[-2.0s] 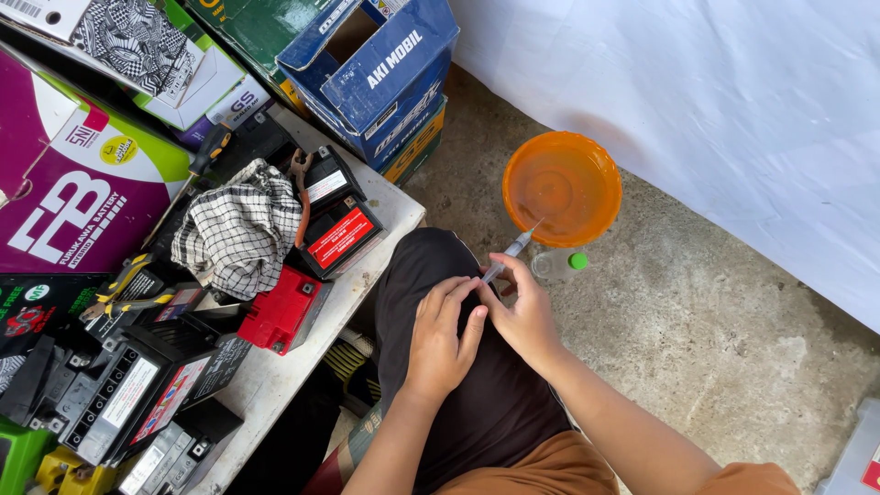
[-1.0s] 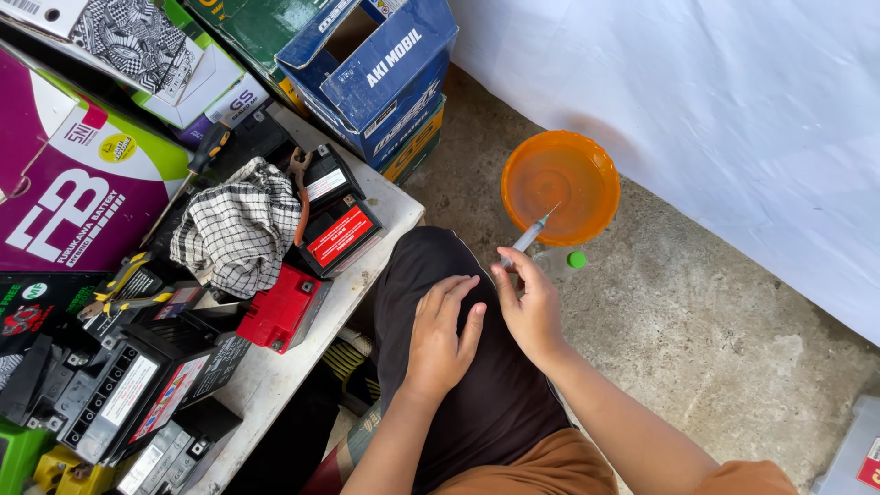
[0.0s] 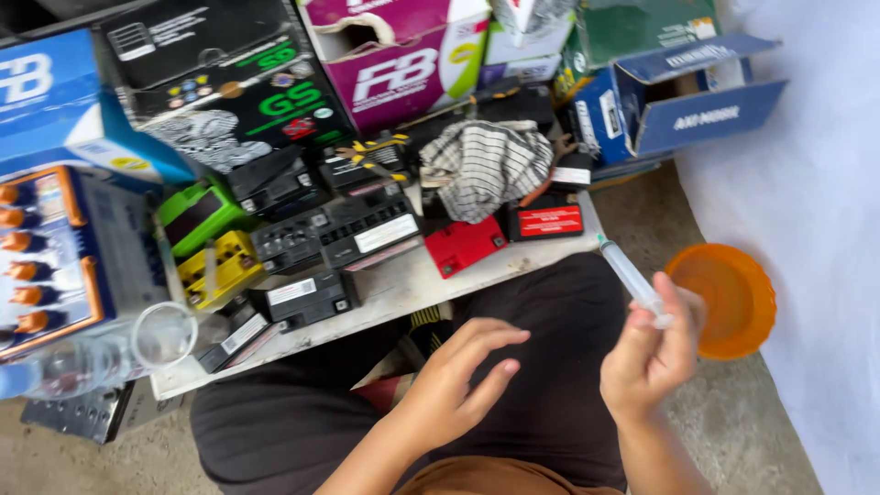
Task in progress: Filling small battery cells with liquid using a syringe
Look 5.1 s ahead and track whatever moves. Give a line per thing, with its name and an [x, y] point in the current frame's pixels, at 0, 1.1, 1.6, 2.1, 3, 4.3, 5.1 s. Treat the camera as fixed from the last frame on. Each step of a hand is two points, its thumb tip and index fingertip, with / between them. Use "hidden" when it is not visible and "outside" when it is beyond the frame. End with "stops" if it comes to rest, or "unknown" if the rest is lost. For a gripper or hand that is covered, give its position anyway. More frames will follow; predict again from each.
clear plastic syringe with needle: [633, 279] [385, 207] [380, 213] [365, 212] [344, 218] [313, 250] [310, 187]
left hand: [513, 369]/[525, 340] [330, 362]/[339, 342] [307, 290]/[319, 268] [306, 287]/[312, 263] [309, 270]/[305, 238] [316, 235]/[319, 212] [325, 212]/[332, 185]
right hand: [639, 313]/[655, 275] [406, 194]/[383, 169] [397, 198]/[374, 179] [385, 196]/[361, 173] [358, 203]/[336, 183] [310, 256]/[286, 238] [277, 180]/[259, 160]

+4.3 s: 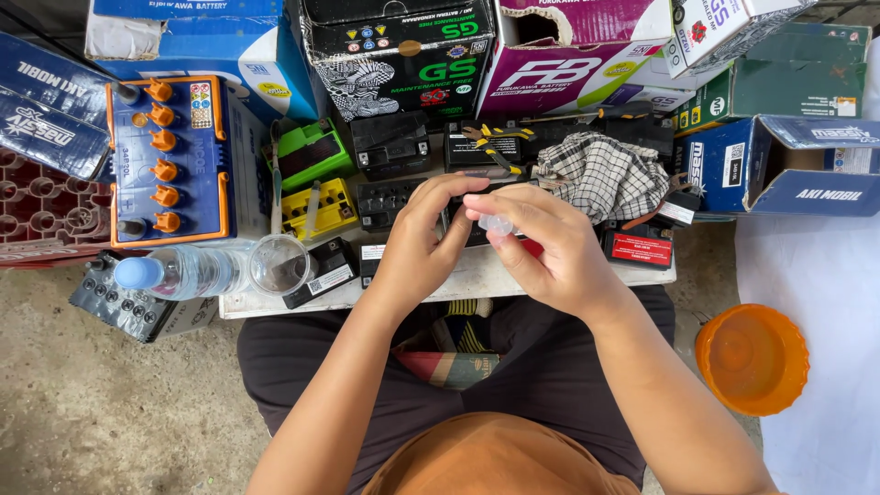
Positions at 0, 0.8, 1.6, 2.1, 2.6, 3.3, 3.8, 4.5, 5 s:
clear plastic syringe with needle: [495, 223] [498, 160] [519, 141] [473, 141] [467, 169] [492, 161] [497, 161] [495, 160] [511, 153]
left hand: [470, 206]/[486, 185] [491, 187]/[503, 163] [506, 178]/[515, 158] [482, 192]/[487, 168] [479, 211]/[480, 177] [494, 199]/[499, 176] [495, 198]/[500, 174] [495, 198]/[499, 183] [504, 196]/[516, 173]
right hand: [492, 228]/[470, 203] [493, 146]/[473, 120] [534, 111]/[507, 93] [474, 139]/[451, 119] [474, 182]/[451, 160] [488, 155]/[478, 137] [490, 141]/[482, 124] [489, 135]/[482, 115] [516, 126]/[505, 108]

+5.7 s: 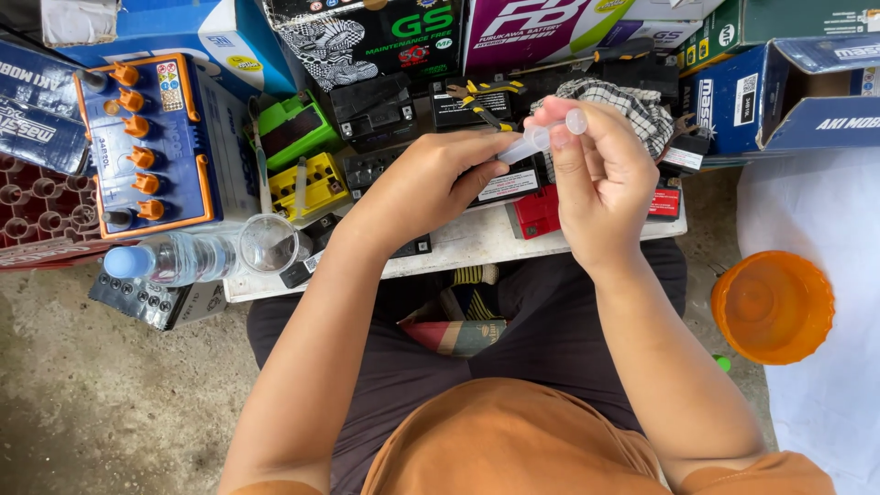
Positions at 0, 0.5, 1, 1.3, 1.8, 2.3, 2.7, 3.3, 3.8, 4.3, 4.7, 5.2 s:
clear plastic syringe with needle: [531, 142] [536, 136] [538, 127] [537, 126] [558, 120] [569, 130] [648, 202] [742, 319] [771, 357] [758, 363] [751, 364] [758, 353]
left hand: [499, 175]/[518, 141] [499, 172]/[517, 145] [496, 171]/[510, 144] [493, 171]/[510, 146] [503, 169]/[516, 144] [507, 171]/[525, 134] [555, 224]/[562, 151] [671, 375]/[685, 368] [716, 358]/[733, 362] [697, 360]/[735, 369] [708, 361]/[745, 360] [694, 368]/[728, 359]
right hand: [553, 130]/[549, 109] [562, 114]/[555, 95] [574, 98]/[564, 82] [570, 92]/[570, 71] [615, 72]/[612, 50] [546, 165]/[561, 93] [600, 195]/[625, 159] [698, 314]/[744, 311] [658, 368]/[774, 351] [685, 366]/[758, 353] [692, 357]/[739, 355] [709, 358]/[743, 348]

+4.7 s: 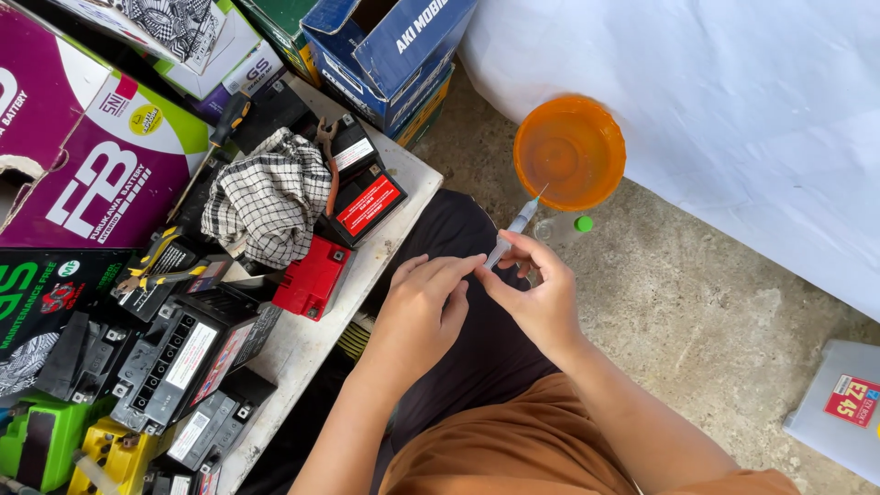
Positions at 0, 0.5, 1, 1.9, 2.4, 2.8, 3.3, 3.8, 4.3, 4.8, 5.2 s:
clear plastic syringe with needle: [513, 232] [502, 225] [366, 261] [24, 357] [21, 357] [9, 383] outside outside [12, 421] [28, 371] [11, 380]
left hand: [462, 285]/[482, 257] [458, 300]/[470, 269] [247, 393]/[216, 369] [174, 383]/[77, 376] [173, 383]/[74, 378] [171, 385]/[77, 378] [172, 389]/[80, 384] [172, 392]/[75, 391] [161, 404]/[79, 390] [152, 403]/[80, 387] [139, 399]/[71, 379]
right hand: [474, 270]/[501, 233] [480, 262]/[489, 234] [407, 267]/[388, 239] outside outside outside outside outside outside outside outside

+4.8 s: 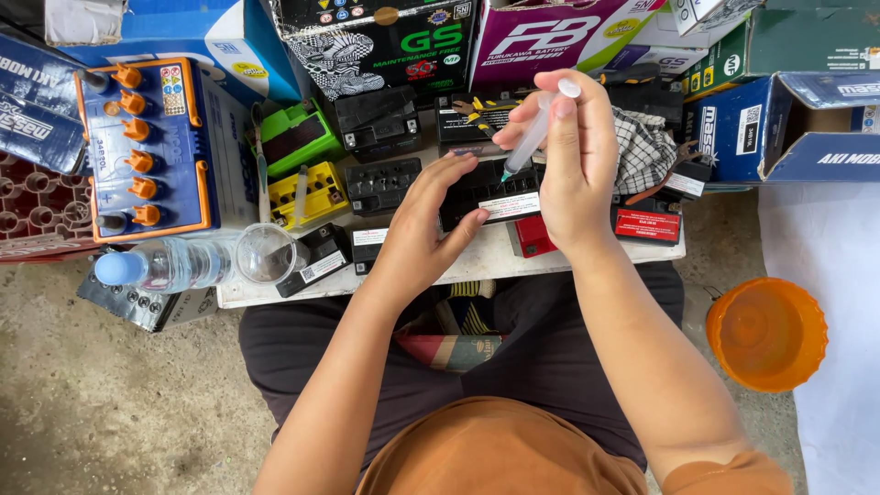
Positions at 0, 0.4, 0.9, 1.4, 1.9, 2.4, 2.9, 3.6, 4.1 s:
clear plastic syringe with needle: [533, 135] [537, 132] [502, 137] stops
left hand: [484, 216]/[474, 160] [488, 206]/[479, 151] [489, 203]/[482, 149] [498, 187]/[501, 148] [502, 177]/[507, 165] [505, 179]/[503, 167] [504, 180]/[505, 165] [509, 181]/[507, 165] [511, 180]/[508, 166]
right hand: [566, 104]/[541, 81] [565, 112]/[537, 89] [502, 142]/[479, 124] [494, 137]/[475, 128] [499, 125]/[485, 118] [492, 121]/[485, 100] [492, 117]/[483, 99] [494, 118]/[488, 101] [492, 112]/[485, 93]

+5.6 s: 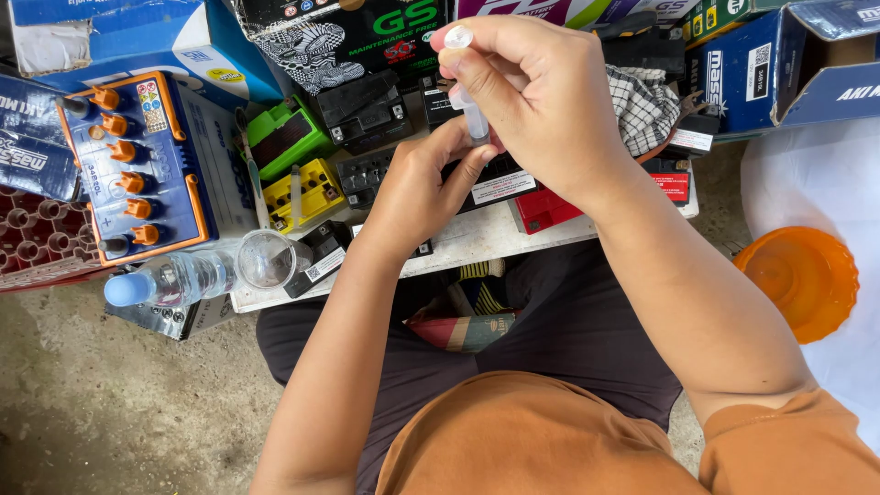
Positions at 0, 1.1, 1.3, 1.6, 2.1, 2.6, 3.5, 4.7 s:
clear plastic syringe with needle: [470, 99] [469, 96] [468, 94] [468, 91] [469, 89] [481, 88] [481, 243] [363, 312]
left hand: [493, 155]/[493, 143] [488, 160]/[494, 136] [487, 160]/[496, 137] [486, 160]/[496, 132] [488, 160]/[494, 135] [489, 159]/[496, 126] [413, 253]/[367, 255] [344, 300]/[374, 272]
right hand: [452, 60]/[444, 38] [442, 44]/[439, 26] [444, 42]/[438, 17] [441, 34]/[434, 8] [443, 19]/outside [470, 16]/[464, 12] [568, 291]/[583, 273] [402, 389]/[352, 290]

